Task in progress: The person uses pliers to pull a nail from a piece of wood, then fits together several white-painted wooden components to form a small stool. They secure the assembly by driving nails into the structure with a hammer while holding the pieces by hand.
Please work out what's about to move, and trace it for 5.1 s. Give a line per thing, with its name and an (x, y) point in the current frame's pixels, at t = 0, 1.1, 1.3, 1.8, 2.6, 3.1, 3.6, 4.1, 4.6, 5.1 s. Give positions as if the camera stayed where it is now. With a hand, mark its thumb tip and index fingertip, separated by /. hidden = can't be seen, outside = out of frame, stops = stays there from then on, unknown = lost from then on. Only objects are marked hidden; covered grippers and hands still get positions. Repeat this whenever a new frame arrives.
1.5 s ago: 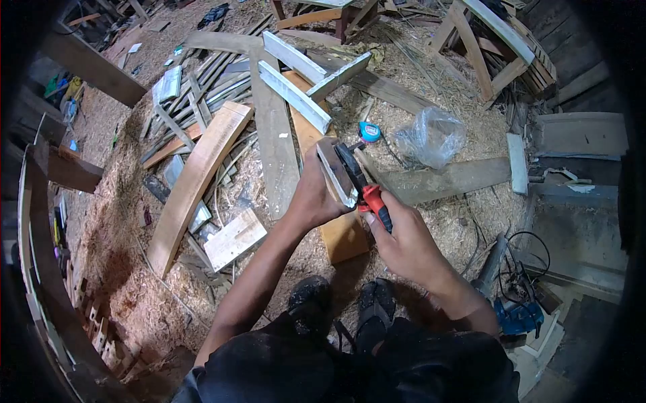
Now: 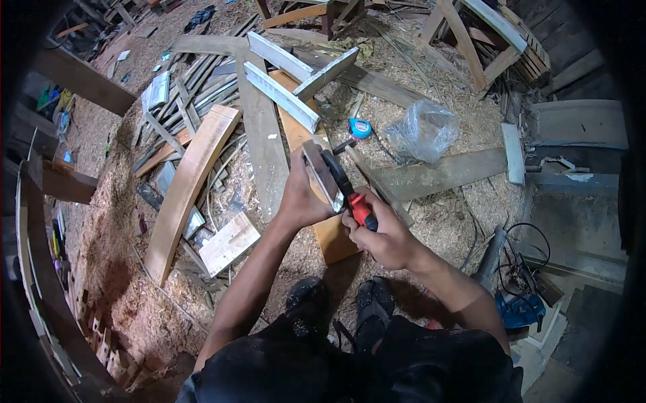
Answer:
red-handled pliers: (350, 193) (357, 204) (355, 196) (339, 167) (388, 164) (382, 175) (377, 174) (383, 172) (386, 173) (379, 192)
short white-painted plank: (322, 176) (326, 185) (324, 178) (308, 146) (313, 166) (301, 173) stops
left hand: (354, 212)/(318, 146) (345, 207)/(327, 156) (342, 200)/(327, 153) (325, 152)/(325, 135) (309, 135)/(313, 143) (362, 197)/(371, 206) (374, 207)/(373, 202) (364, 203)/(359, 201) (364, 205)/(358, 213) (356, 219)/(354, 222)
right hand: (353, 229)/(346, 210) (363, 250)/(340, 214) (366, 248)/(354, 221) (369, 210)/(324, 185) (386, 170)/(361, 150) (375, 184)/(361, 158) (394, 161)/(384, 187) (409, 167)/(392, 195) (416, 151)/(394, 174) (394, 151)/(403, 168)

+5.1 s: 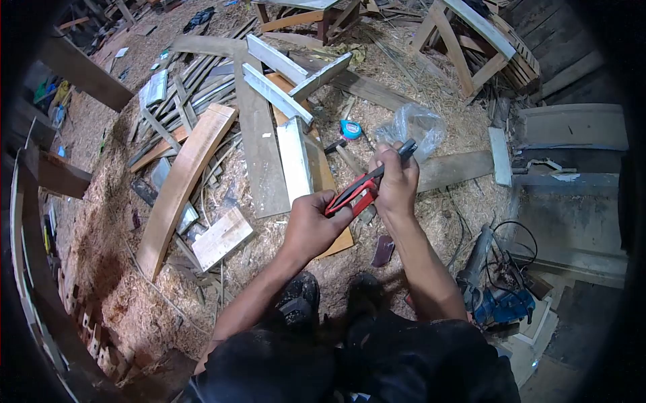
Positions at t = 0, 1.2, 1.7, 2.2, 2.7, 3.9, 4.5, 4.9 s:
red-handled pliers: (368, 182) (360, 174) (345, 167) (345, 169) (344, 168) (346, 187) (358, 181) (358, 181)
left hand: (346, 208)/(344, 212) (346, 197)/(353, 192) (338, 194)/(346, 181) (312, 181)/(320, 189) (335, 193)/(344, 187) (305, 166)/(336, 200) (333, 195)/(338, 191) (305, 169)/(284, 163)
right hand: (382, 145)/(390, 161) (359, 151)/(358, 155) (352, 177)/(346, 181) (352, 174)/(349, 171) (344, 178)/(334, 184) (360, 160)/(359, 179) (368, 173)/(355, 175) (351, 183)/(347, 190)

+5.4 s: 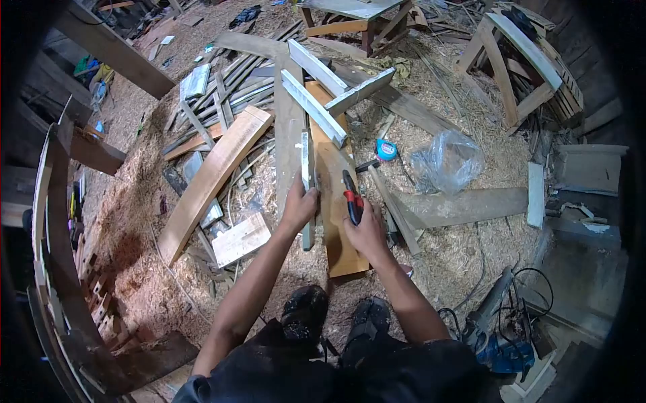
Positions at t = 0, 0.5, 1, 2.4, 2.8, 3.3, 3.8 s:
short white-painted plank: (307, 186) (308, 178) (348, 155) (354, 177) (371, 183) (416, 183) (444, 169)
white wooden stool frame: (330, 96) (330, 96) (330, 83) (287, 126) (283, 126) (312, 137) (334, 167)
left hand: (312, 189)/(308, 165) (297, 156)/(304, 158) (323, 94)/(316, 114) (276, 126)/(277, 141) (262, 134)/(255, 127) (280, 139)/(283, 138) (301, 138)/(305, 143)
right hand: (347, 219)/(364, 199) (323, 147)/(329, 145) (364, 122)/(353, 128) (360, 131)/(338, 148) (393, 143)/(357, 152) (456, 127)/(404, 113) (495, 140)/(480, 122)

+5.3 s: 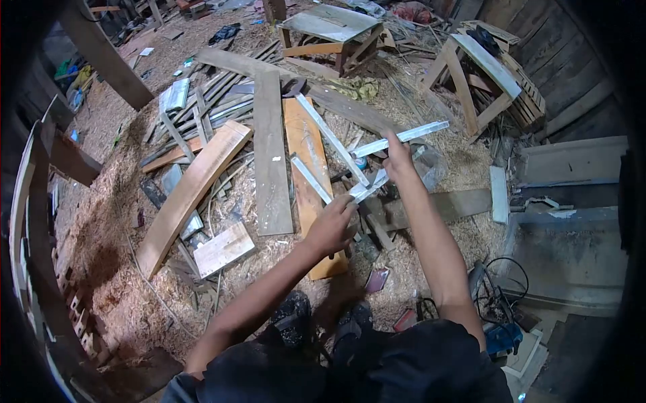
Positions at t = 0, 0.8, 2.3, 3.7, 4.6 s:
short white-painted plank: (401, 138) (393, 139) (391, 134) (313, 180) (435, 67)
white wooden stool frame: (341, 171) (340, 175) (338, 172) (282, 135) (280, 55)
left hand: (353, 225)/(357, 206) (348, 233)/(351, 221) (327, 171)/(295, 143) (300, 121)/(308, 86) (208, 55)/(200, 45)
right hand: (385, 130)/(383, 134) (381, 136)/(381, 136) (381, 123)/(375, 134) (313, 186)/(308, 189) (432, 61)/(406, 60)

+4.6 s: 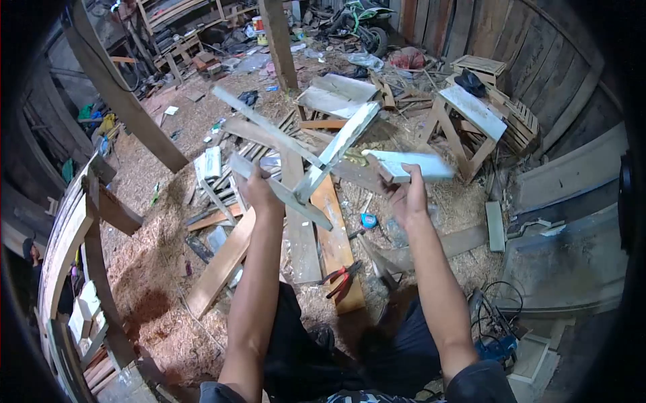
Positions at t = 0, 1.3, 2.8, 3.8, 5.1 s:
short white-painted plank: (409, 166) (452, 157) (460, 153) (437, 153) (439, 159)
white wooden stool frame: (308, 166) (349, 173) (353, 175) (380, 200) (377, 199)
left hand: (260, 168)/(250, 156) (331, 183)/(330, 181) (319, 173)/(326, 175) (342, 180)/(349, 191) (341, 170)/(338, 178)
right hand: (406, 165)/(390, 163) (419, 161)/(416, 161) (430, 151)/(430, 143) (398, 155)/(400, 156) (402, 161)/(405, 162)

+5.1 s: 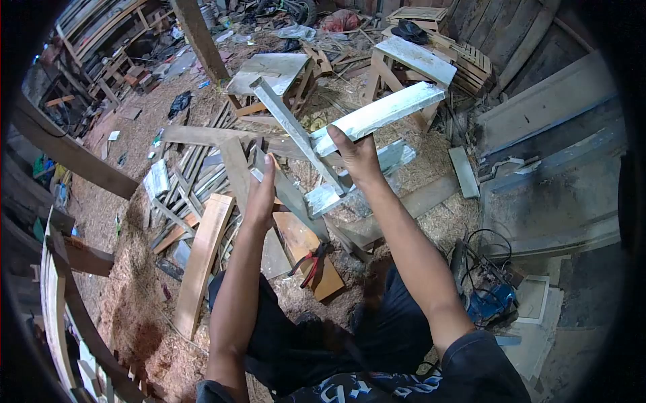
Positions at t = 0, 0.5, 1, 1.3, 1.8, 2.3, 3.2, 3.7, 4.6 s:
short white-painted plank: (378, 117) (377, 116) (375, 118) (375, 118) (374, 118) (374, 120) (339, 164) (289, 185) (297, 208)
white wooden stool frame: (318, 176) (317, 176) (316, 175) (315, 176) (314, 177) (311, 176) (266, 157) (247, 162) (270, 175)
left hand: (267, 157)/(273, 164) (265, 158)/(265, 161) (264, 156)/(262, 158) (265, 157)/(260, 159) (263, 157)/(257, 160) (268, 161)/(250, 154) (267, 154)/(242, 135) (267, 142)/(255, 116) (279, 158)/(274, 124)
right hand: (331, 130)/(339, 129) (331, 130)/(335, 127) (328, 131)/(334, 130) (327, 133)/(332, 128) (324, 135)/(328, 130) (334, 133)/(334, 130) (317, 154)/(303, 156) (290, 166)/(276, 167) (295, 190)/(308, 176)

